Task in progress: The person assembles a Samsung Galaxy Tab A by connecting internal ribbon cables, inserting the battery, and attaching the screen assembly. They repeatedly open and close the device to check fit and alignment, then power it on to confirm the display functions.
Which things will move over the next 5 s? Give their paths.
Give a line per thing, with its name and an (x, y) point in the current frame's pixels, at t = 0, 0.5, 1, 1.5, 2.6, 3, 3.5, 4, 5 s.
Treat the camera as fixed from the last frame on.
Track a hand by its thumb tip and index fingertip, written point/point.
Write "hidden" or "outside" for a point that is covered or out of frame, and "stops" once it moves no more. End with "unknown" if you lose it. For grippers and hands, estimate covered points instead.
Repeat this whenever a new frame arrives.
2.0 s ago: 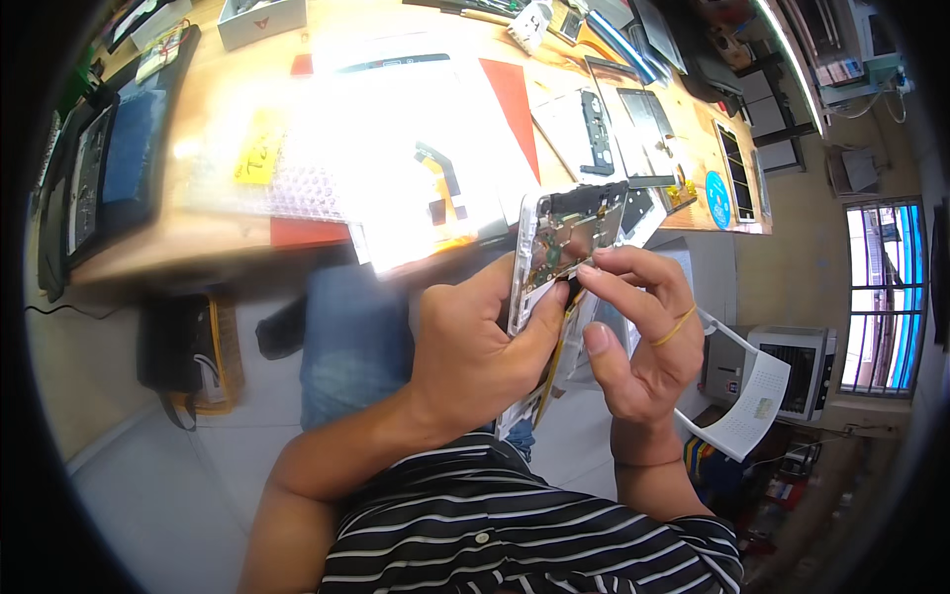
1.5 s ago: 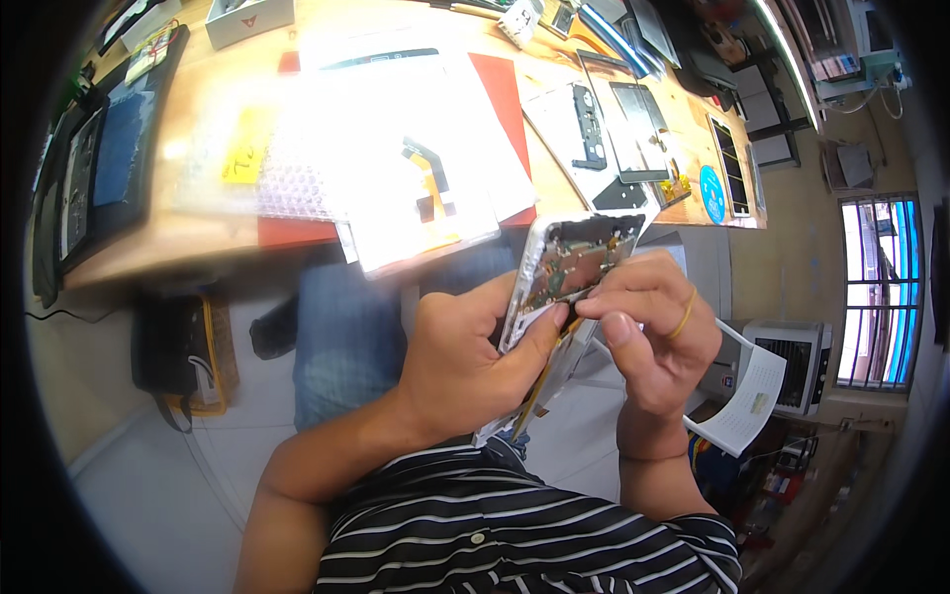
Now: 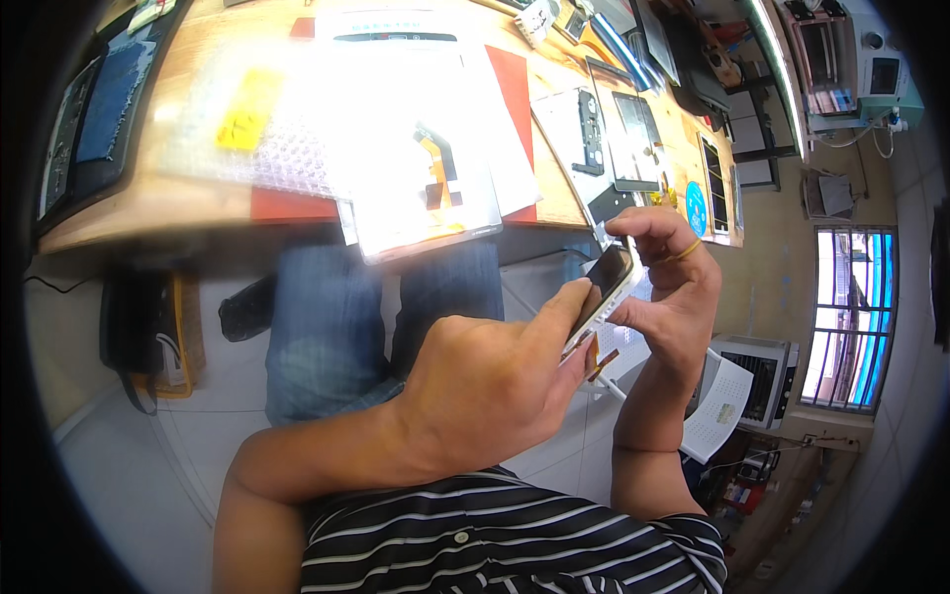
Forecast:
white-framed tablet with open back: (597, 301) (595, 300) (595, 307) (569, 309) (594, 308) (556, 313) (559, 343) (570, 322) (603, 295)
left hand: (582, 353)/(579, 288) (564, 340)/(578, 286) (570, 359)/(571, 295) (543, 337)/(562, 290) (556, 347)/(570, 291) (545, 332)/(538, 312) (546, 360)/(546, 345) (534, 328)/(536, 284) (532, 288)/(573, 279)
right hand: (579, 318)/(621, 226) (579, 317)/(619, 231) (580, 320)/(629, 242) (571, 315)/(631, 236) (580, 318)/(631, 234) (581, 310)/(640, 252) (577, 349)/(611, 302) (608, 299)/(678, 197) (643, 278)/(638, 260)

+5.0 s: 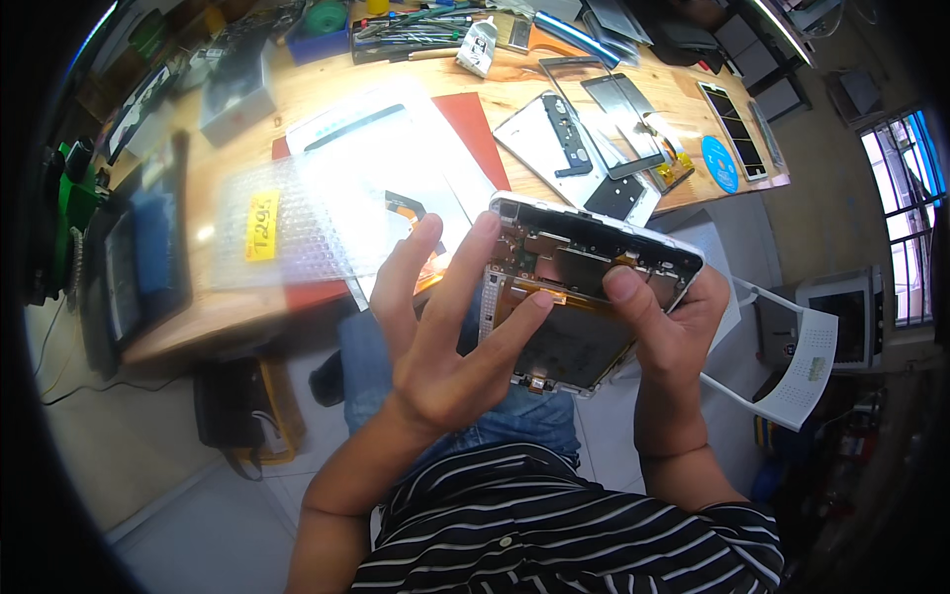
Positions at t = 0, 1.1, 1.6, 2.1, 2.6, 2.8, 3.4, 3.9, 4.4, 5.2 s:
white-framed tablet with open back: (579, 301) (580, 305) (572, 305) (545, 305) (559, 300) (565, 297) (582, 299) (585, 301) (582, 305) (576, 306)
left hand: (516, 311)/(539, 296) (524, 326)/(546, 303) (556, 304)/(526, 235) (527, 322)/(514, 276) (538, 337)/(530, 284) (540, 328)/(525, 280) (548, 330)/(539, 287) (549, 342)/(552, 297) (545, 345)/(548, 300) (537, 328)/(533, 299)
right hand: (610, 274)/(611, 255) (621, 244)/(602, 238) (609, 263)/(599, 242) (555, 315)/(597, 228) (547, 319)/(595, 227) (550, 319)/(599, 229) (559, 322)/(614, 229) (563, 326)/(613, 230) (553, 330)/(615, 232) (551, 330)/(615, 256)

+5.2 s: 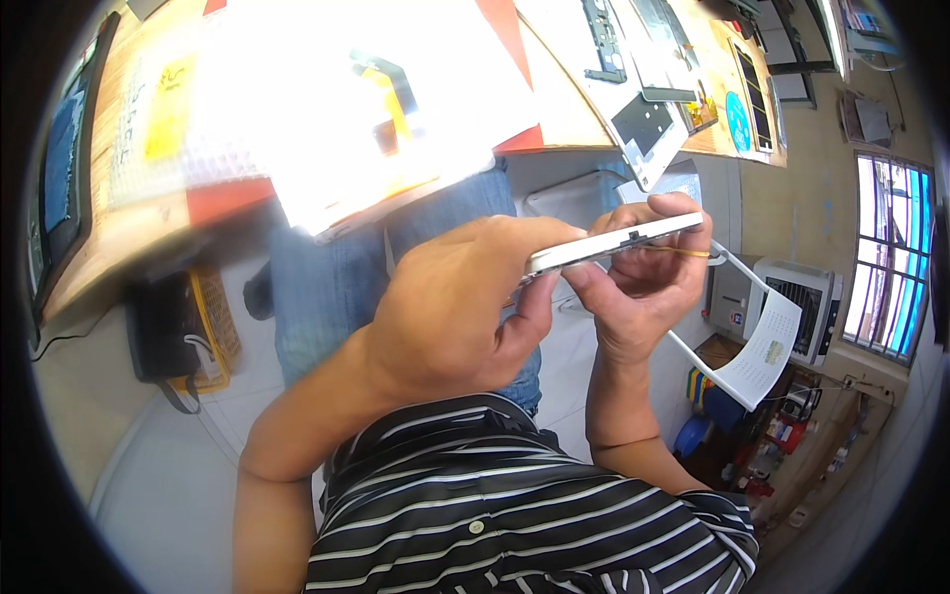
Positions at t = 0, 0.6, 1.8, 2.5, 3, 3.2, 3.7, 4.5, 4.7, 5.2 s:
white-framed tablet with open back: (609, 245) (571, 268) (573, 268) (579, 264) (583, 258) (584, 249) (649, 211) (474, 239) (470, 254) (455, 219)
left hand: (553, 267)/(564, 229) (543, 258)/(538, 194) (567, 276)/(564, 228) (580, 289)/(583, 202) (588, 292)/(584, 197) (584, 290)/(586, 201) (625, 305)/(625, 164) (407, 194)/(421, 99) (389, 200)/(396, 83) (366, 178)/(372, 56)
right hand: (562, 269)/(657, 191) (581, 250)/(634, 149) (594, 229)/(615, 152) (613, 256)/(625, 209) (607, 256)/(610, 207) (608, 262)/(609, 214) (637, 260)/(688, 189) (656, 228)/(604, 192) (629, 245)/(577, 213) (609, 231)/(567, 200)

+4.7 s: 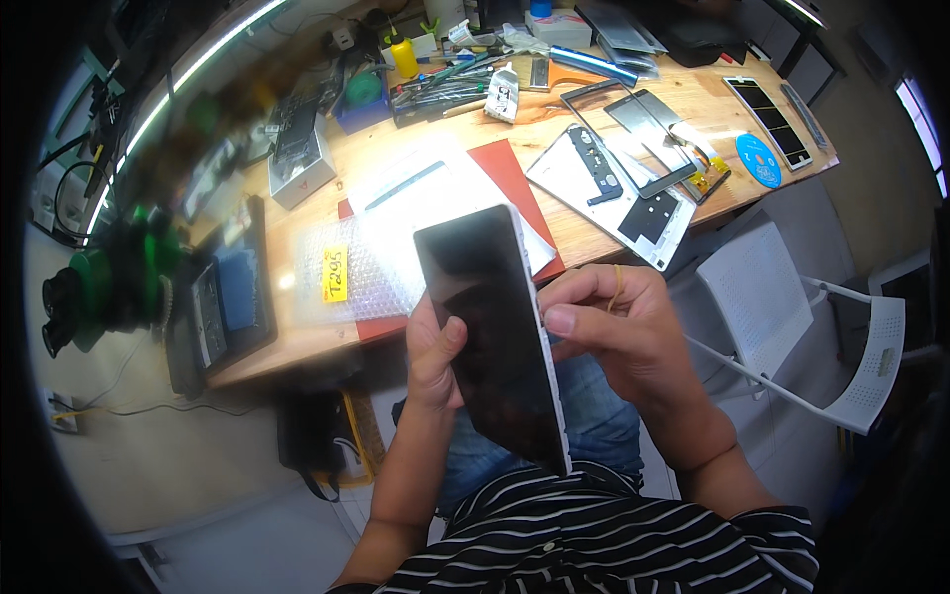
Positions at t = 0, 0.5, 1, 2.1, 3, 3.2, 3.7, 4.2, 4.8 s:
white-framed tablet with open back: (497, 339) (484, 322) (482, 318) (399, 163) (391, 162) stops
left hand: (457, 318)/(460, 258) (442, 308)/(443, 247) (449, 302)/(442, 240) (362, 127)/(382, 116) (356, 133)/(365, 125) (357, 134)/(365, 124) (358, 135)/(364, 125) (355, 136)/(363, 126) (354, 134)/(356, 119)
right hand: (556, 313)/(540, 306) (543, 309)/(528, 301) (552, 296)/(537, 289) (452, 94)/(441, 95) (439, 103)/(422, 106) stops

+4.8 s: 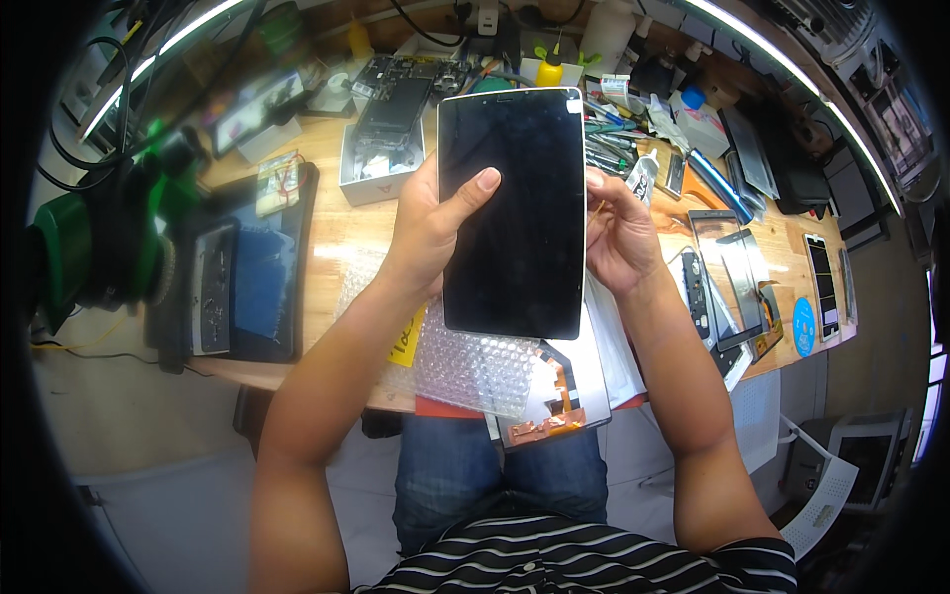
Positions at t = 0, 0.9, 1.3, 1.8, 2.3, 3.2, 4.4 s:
white-framed tablet with open back: (512, 217) (510, 214) (511, 208) (495, 221) (490, 247) (485, 243) (500, 239)
left hand: (498, 171)/(491, 140) (491, 176)/(485, 137) (493, 170)/(486, 133) (473, 159)/(485, 147) (466, 183)/(483, 165) (458, 172)/(481, 155) (482, 167)/(495, 157)
right hand: (597, 180)/(575, 168) (592, 188)/(576, 178) (595, 176)/(582, 167) (556, 202)/(553, 187) (567, 225)/(547, 217) (556, 218)/(543, 215) (582, 203)/(568, 200)

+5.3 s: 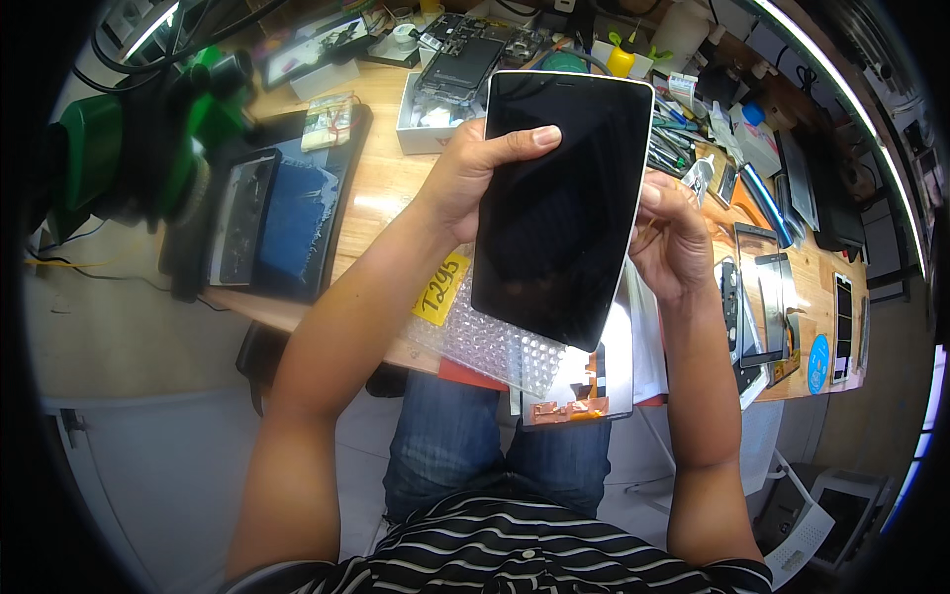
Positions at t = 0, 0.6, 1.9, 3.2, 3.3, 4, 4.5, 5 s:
white-framed tablet with open back: (561, 211) (560, 211) (561, 209) (561, 208) (561, 208) (568, 206) (571, 207) (461, 378)
right hand: (645, 188)/(631, 180) (647, 187)/(633, 180) (649, 188)/(634, 179) (650, 186)/(632, 172) (650, 186)/(632, 172) (659, 189)/(643, 182) (692, 205)/(659, 184) (524, 478)/(538, 441)

